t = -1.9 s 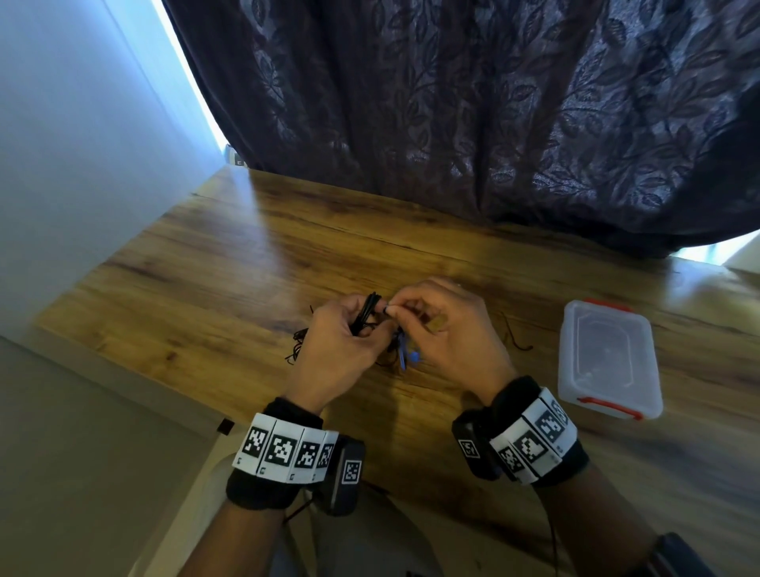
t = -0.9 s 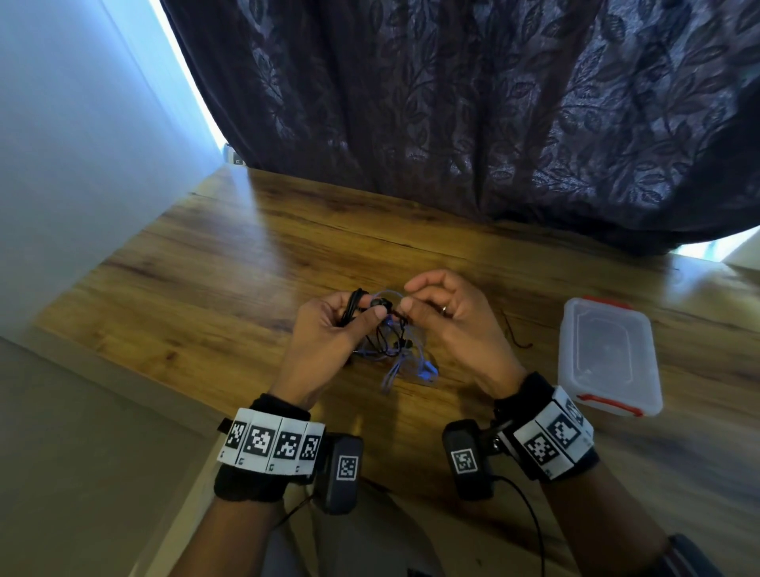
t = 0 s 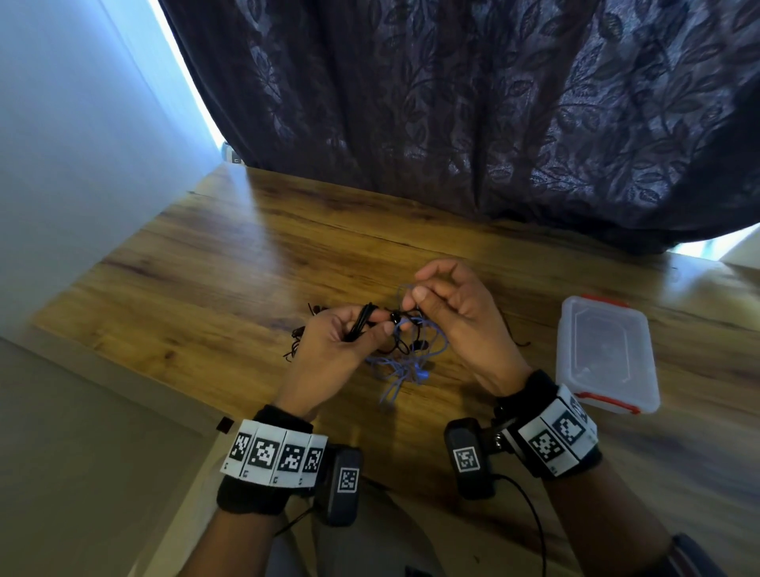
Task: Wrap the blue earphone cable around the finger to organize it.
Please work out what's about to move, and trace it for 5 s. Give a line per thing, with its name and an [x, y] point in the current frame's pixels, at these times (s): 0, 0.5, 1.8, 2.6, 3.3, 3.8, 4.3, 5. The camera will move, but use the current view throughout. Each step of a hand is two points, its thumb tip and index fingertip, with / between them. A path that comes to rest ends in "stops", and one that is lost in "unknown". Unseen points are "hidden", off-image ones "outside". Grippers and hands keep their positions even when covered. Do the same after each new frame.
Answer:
blue earphones: [410, 357] [401, 363] [412, 355] [420, 297] [422, 320] stops
black earphones: [362, 321] [358, 321] [359, 284] [331, 259] [351, 290] [332, 298] [344, 286] [347, 263]
left hand: [388, 326]/[389, 319] [379, 311]/[385, 329] [382, 278]/[383, 284] [350, 244]/[350, 253] [345, 252]/[364, 276] [319, 260]/[335, 282] [342, 266]/[361, 283] [346, 284]/[368, 299]
right hand: [417, 289]/[417, 278] [400, 328]/[402, 289] [423, 299]/[415, 309] [419, 243]/[414, 251] [364, 276]/[364, 230] [359, 311]/[360, 293] [369, 301]/[366, 296] [326, 378]/[325, 401]

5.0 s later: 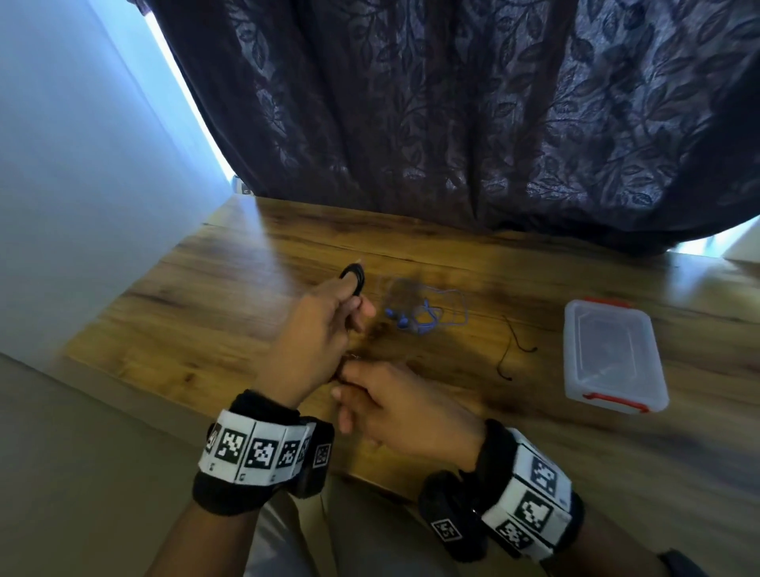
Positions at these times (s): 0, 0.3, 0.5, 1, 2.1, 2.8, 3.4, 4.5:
black earphones: [353, 280] [367, 310] [371, 310] [350, 300] [378, 331] [380, 353] [401, 339] [379, 333]
left hand: [353, 299]/[373, 312] [361, 314]/[384, 330] [358, 313]/[393, 308] [336, 294]/[371, 286] [379, 311]/[401, 337] [380, 324]/[370, 332] [394, 339]/[382, 353] [369, 333]/[357, 346]
right hand: [338, 388]/[338, 410] [386, 308]/[374, 310] [386, 276]/[373, 272] [363, 312]/[349, 303] [376, 337]/[366, 300] [392, 333]/[384, 321] [435, 330]/[427, 324] [485, 362]/[490, 361]

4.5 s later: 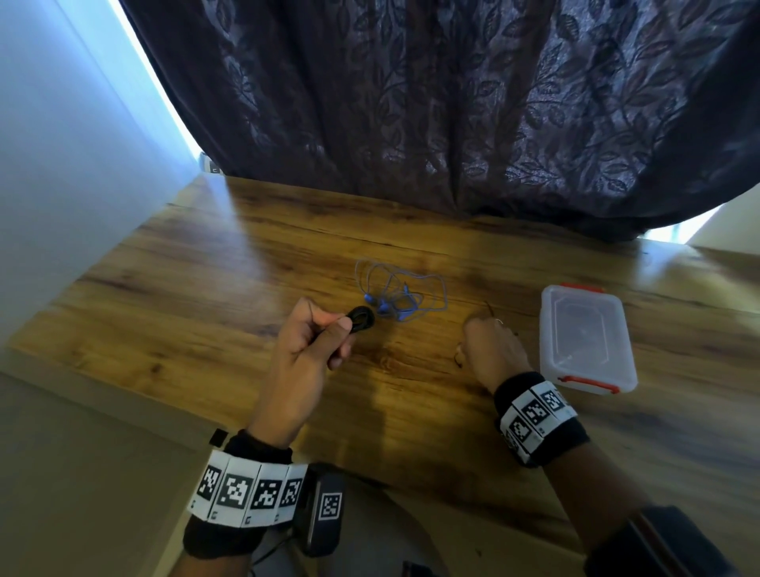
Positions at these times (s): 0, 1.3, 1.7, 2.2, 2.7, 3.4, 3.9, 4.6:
black earphones: [357, 320] [364, 310] [348, 302] [343, 304] [318, 313] [331, 300] [326, 314] [357, 317]
left hand: [347, 320]/[334, 334] [346, 315]/[332, 308] [340, 300]/[332, 303] [335, 302]/[329, 308] [337, 301]/[333, 302] [336, 291]/[333, 297] [350, 302]/[346, 309] [346, 311]/[350, 314]
right hand: [464, 347]/[468, 346] [366, 325]/[348, 311] [353, 326]/[360, 311] [347, 327]/[373, 298] [348, 313]/[343, 297] [346, 318]/[343, 295] [346, 302]/[339, 268] [371, 298]/[365, 295]

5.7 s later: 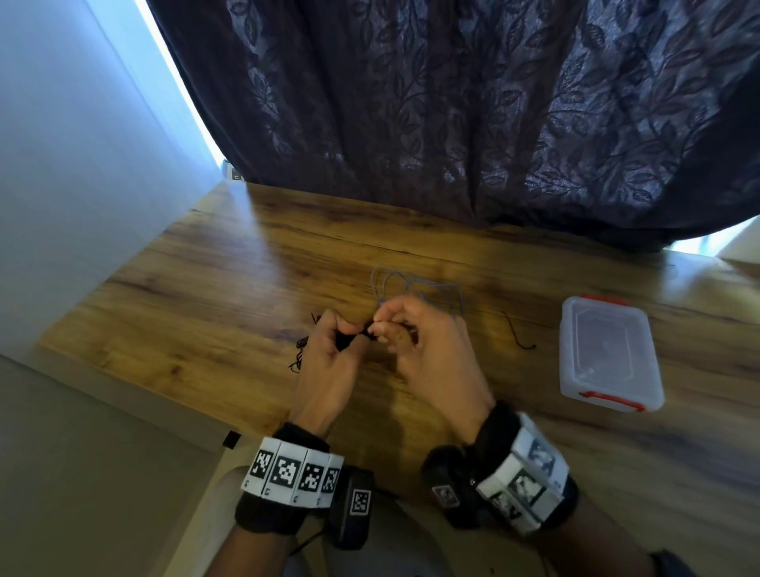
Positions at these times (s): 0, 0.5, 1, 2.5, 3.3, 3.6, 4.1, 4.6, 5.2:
blue earphones: [411, 287] [411, 287] [402, 301] [356, 269] [447, 312] [382, 250] [446, 297] [359, 255] [307, 266]
black earphones: [354, 337] [356, 347] [355, 344] [355, 362] stops
left hand: [372, 336]/[359, 340] [369, 366]/[356, 343] [373, 333]/[366, 324] [369, 267]/[383, 235] [392, 267]/[418, 273] [381, 268]/[385, 229] [401, 310]/[415, 331] [325, 253]/[354, 261] [167, 226]/[176, 221]
right hand: [382, 326]/[374, 322] [450, 307]/[447, 316] [427, 314]/[435, 310] [389, 306]/[376, 311] [411, 256]/[410, 251] [390, 342]/[380, 349] [445, 288]/[430, 296] [436, 293]/[433, 276] [481, 288]/[487, 303]

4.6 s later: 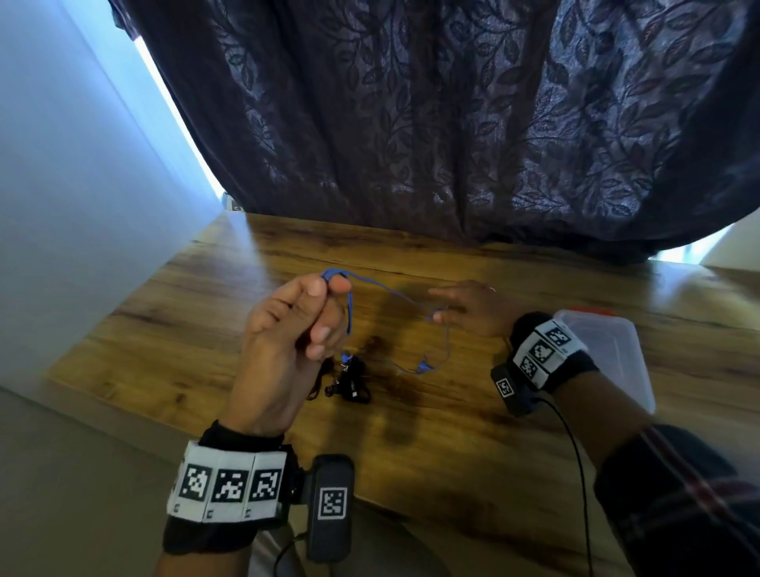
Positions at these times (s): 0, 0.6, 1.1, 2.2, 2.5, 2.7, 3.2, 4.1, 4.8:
blue earphones: [347, 285] [298, 296] [312, 278] [360, 312] [346, 293] [336, 292] [348, 296] [330, 307] [337, 300]
left hand: [319, 282]/[346, 288] [174, 264]/[182, 259] [208, 260]/[233, 251] [348, 324]/[379, 312] [344, 304]/[361, 264] [337, 307]/[361, 291] [345, 306]/[361, 269] [328, 316]/[354, 324] [338, 317]/[358, 299]
right hand: [430, 312]/[426, 296] [474, 305]/[480, 320] [470, 339]/[469, 294] [373, 294]/[370, 297] [363, 331]/[349, 347] [355, 386]/[350, 400] [372, 326]/[350, 329] [376, 352]/[371, 358] [353, 396]/[362, 421]

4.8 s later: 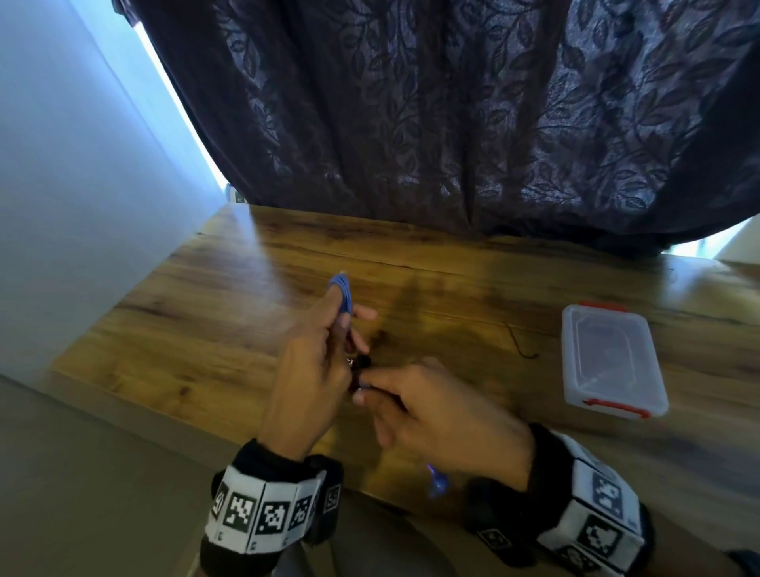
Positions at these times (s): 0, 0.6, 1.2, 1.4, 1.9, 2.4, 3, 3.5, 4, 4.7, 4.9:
blue earphones: [342, 294] [356, 313] [350, 300] [350, 301] [348, 314] [349, 316] [372, 321] [390, 332] [397, 331] [388, 335] [386, 332]
left hand: [343, 312]/[363, 293] [338, 319]/[379, 292] [328, 293]/[356, 284] [331, 299]/[356, 296] [327, 308]/[341, 313] [331, 296]/[353, 310] [372, 317]/[384, 337] [398, 332]/[395, 352] [387, 341]/[383, 343] [374, 339]/[373, 346] [370, 336]/[370, 342]
right hand: [358, 392]/[368, 419] [380, 295]/[366, 307] [362, 324]/[339, 330] [361, 320]/[345, 328] [357, 317]/[342, 312] [353, 326]/[341, 340] [388, 328]/[375, 290] [402, 339]/[390, 322] [411, 324]/[407, 312] [519, 332]/[516, 337] [514, 335]/[513, 339]

